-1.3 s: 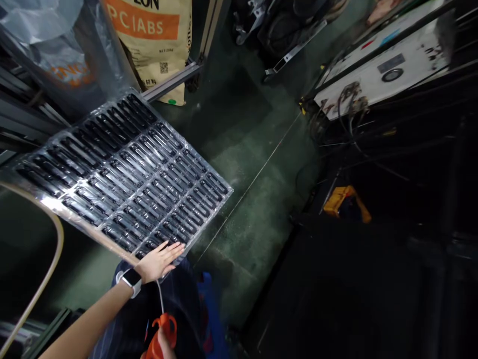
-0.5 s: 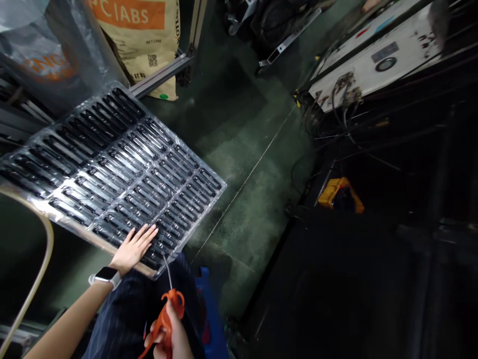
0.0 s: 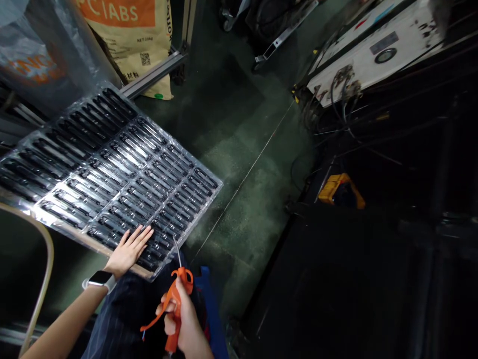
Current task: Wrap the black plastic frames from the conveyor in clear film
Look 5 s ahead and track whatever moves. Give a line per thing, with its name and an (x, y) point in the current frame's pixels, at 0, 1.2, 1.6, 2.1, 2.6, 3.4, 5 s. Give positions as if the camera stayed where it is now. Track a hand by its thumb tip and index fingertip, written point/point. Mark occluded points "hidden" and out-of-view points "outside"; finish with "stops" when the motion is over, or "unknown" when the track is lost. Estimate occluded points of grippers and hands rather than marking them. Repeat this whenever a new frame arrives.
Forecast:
orange air blow gun: (178, 294) (206, 215) (188, 205) (153, 265) (105, 308) (119, 224) outside
left hand: (148, 245)/(153, 233) (129, 230)/(126, 214) (100, 237)/(88, 221) (89, 246)/(77, 231) (90, 249)/(82, 233) (90, 250)/(85, 235) outside
right hand: (180, 273)/(162, 300) (207, 200)/(196, 212) (188, 192)/(177, 204) (156, 245)/(136, 270) (116, 285)/(81, 321) (122, 208)/(103, 228) outside

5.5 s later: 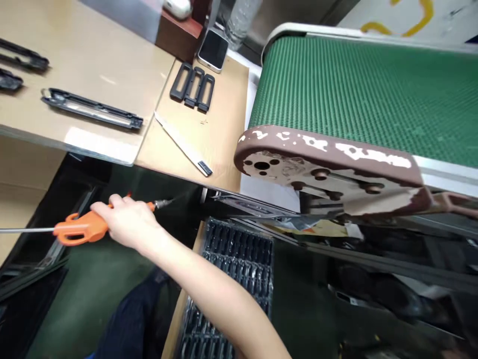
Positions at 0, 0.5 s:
orange air blow gun: (91, 226) (188, 286)
right hand: (103, 224)/(93, 211) (184, 267)/(173, 283)

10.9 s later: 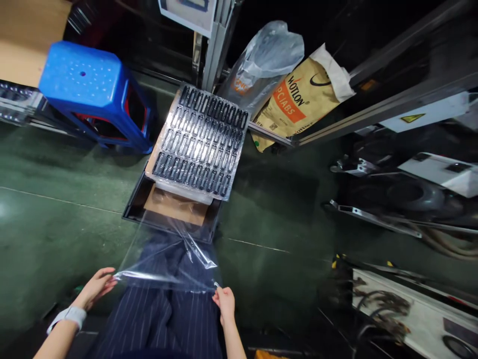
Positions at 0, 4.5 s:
clear stretch film: (170, 259) (147, 271)
left hand: (116, 269)/(117, 270) (80, 284)/(70, 289)
right hand: (216, 281)/(215, 285) (201, 297)/(199, 314)

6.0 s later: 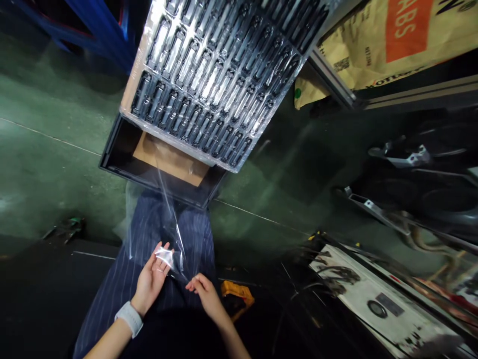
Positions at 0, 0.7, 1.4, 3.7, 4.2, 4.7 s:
clear stretch film: (161, 234) (159, 239) (161, 237) hidden outside (247, 1)

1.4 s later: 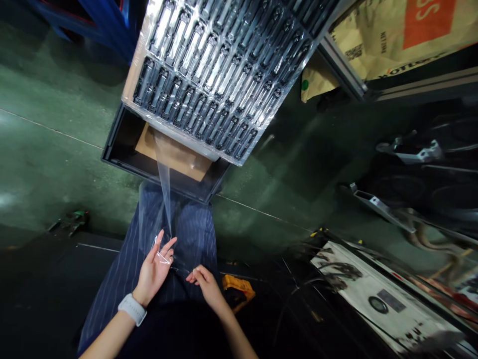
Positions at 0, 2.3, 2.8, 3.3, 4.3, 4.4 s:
clear stretch film: (164, 229) hidden outside outside (217, 18) (212, 41)

